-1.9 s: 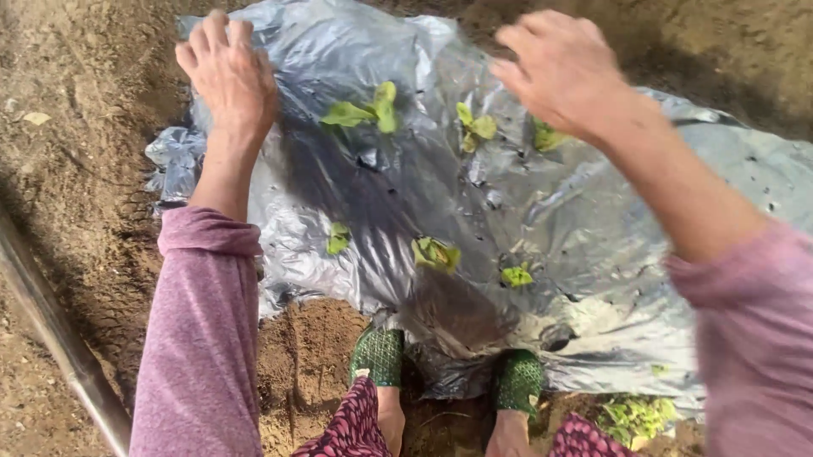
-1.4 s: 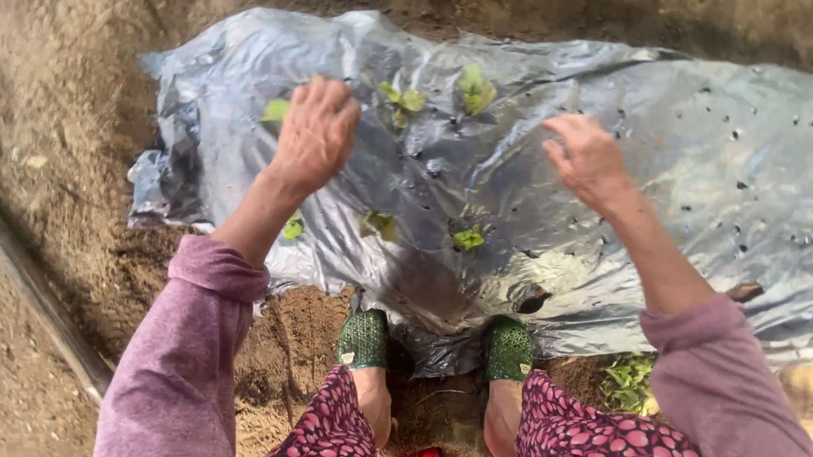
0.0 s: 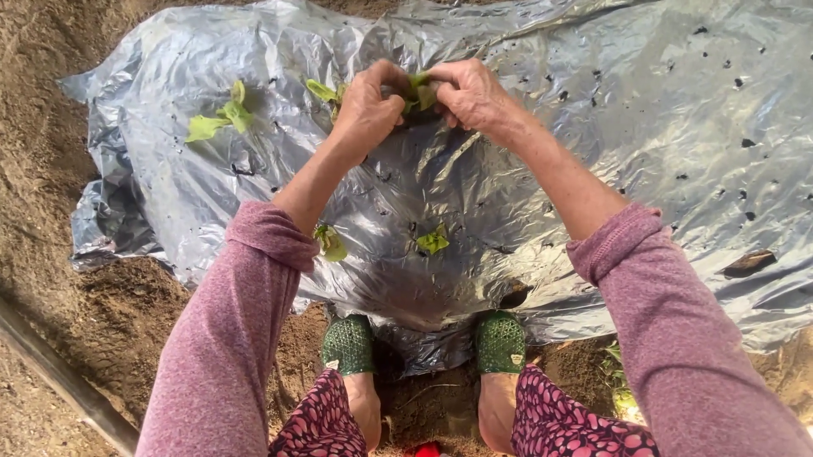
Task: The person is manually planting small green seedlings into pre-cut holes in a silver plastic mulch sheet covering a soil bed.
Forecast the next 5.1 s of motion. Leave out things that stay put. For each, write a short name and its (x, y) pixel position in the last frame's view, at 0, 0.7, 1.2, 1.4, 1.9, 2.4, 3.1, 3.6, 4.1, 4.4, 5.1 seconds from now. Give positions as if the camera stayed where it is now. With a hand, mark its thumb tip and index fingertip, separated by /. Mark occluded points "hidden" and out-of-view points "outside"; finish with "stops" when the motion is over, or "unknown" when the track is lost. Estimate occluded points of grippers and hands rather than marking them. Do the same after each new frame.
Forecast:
small green leafy seedling: (420, 95) (409, 102) (410, 104) (410, 105) (412, 100) (413, 97) (411, 93) (403, 87) (397, 79) (402, 82) (398, 90)
left hand: (392, 104)/(408, 84) (409, 108)/(417, 102) (409, 109)/(417, 103) (408, 109)/(417, 103) (410, 110)/(417, 96) (407, 112)/(418, 88) (392, 118)/(408, 64) (399, 158)/(402, 135) (414, 161)/(415, 117) (414, 165)/(414, 119) (416, 169)/(409, 129)
right hand: (436, 86)/(421, 96) (436, 92)/(418, 91) (437, 90)/(419, 87) (432, 88)/(412, 89) (430, 89)/(412, 88) (426, 103)/(425, 107) (418, 120)/(425, 98) (417, 128)/(426, 112) (422, 110)/(429, 105) (422, 119)/(429, 115) (419, 75)/(412, 68)

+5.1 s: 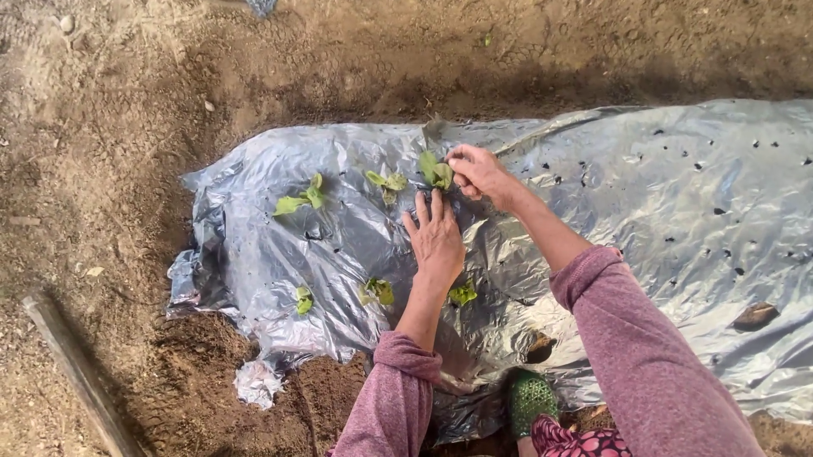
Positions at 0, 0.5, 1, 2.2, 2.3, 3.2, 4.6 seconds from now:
left hand: (449, 229)/(443, 199) (425, 196)/(413, 163) (436, 203)/(445, 180) (435, 202)/(437, 178) (430, 199)/(427, 170) (466, 220)/(449, 199) (451, 209)/(428, 182)
right hand: (451, 160)/(446, 157) (447, 161)/(441, 166) (444, 140)/(436, 158) (432, 144)/(432, 162) (452, 137)/(449, 153) (466, 188)/(464, 180) (459, 193)/(460, 201)

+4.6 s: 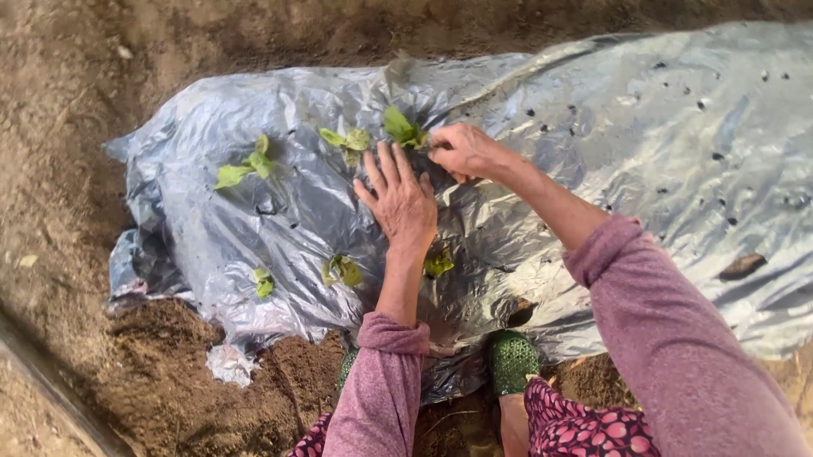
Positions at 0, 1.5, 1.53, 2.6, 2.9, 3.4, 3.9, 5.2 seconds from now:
small green leafy seedling: (405, 129) (405, 127) (405, 127) (407, 133) (418, 137) (424, 148) (423, 147) (414, 144)
left hand: (423, 173)/(395, 144) (422, 173)/(400, 145) (422, 172)/(400, 144) (428, 160)/(385, 125) (421, 155)/(406, 140) (422, 163)/(411, 144) (419, 161)/(411, 143) (404, 164)/(397, 133)
right hand: (432, 156)/(433, 163) (479, 75)/(461, 76) (478, 74)/(460, 73) (434, 132)/(407, 131) (423, 117)/(411, 121) (410, 126)/(408, 134) (398, 129)/(402, 135) (435, 136)/(437, 152)

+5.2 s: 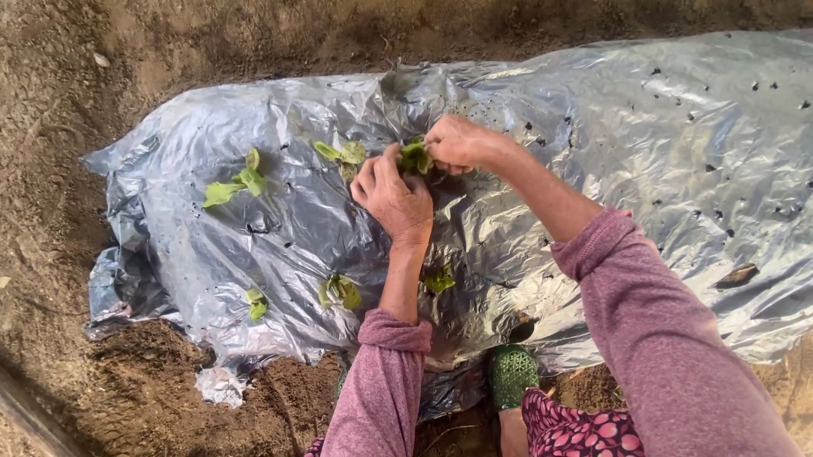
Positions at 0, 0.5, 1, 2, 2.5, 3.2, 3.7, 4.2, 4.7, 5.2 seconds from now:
small green leafy seedling: (414, 157) (408, 142) (404, 142) (404, 141) (407, 139) (423, 159) (424, 164) (426, 161) (412, 146) (412, 146)
left hand: (404, 178)/(397, 146) (390, 178)/(386, 147) (400, 191)/(401, 165) (408, 199)/(413, 173) (396, 179)/(369, 136) (408, 178)/(416, 153) (404, 174)/(415, 156) (406, 175)/(416, 152) (414, 209)/(420, 183) (432, 235)/(430, 198)
right hand: (434, 147)/(437, 164) (429, 154)/(427, 167) (427, 154)/(426, 167) (428, 162)/(424, 155) (431, 155)/(425, 147) (402, 108)/(400, 139) (397, 116)/(396, 142) (462, 104)/(450, 131) (532, 218)/(522, 227) (476, 202)/(463, 192)

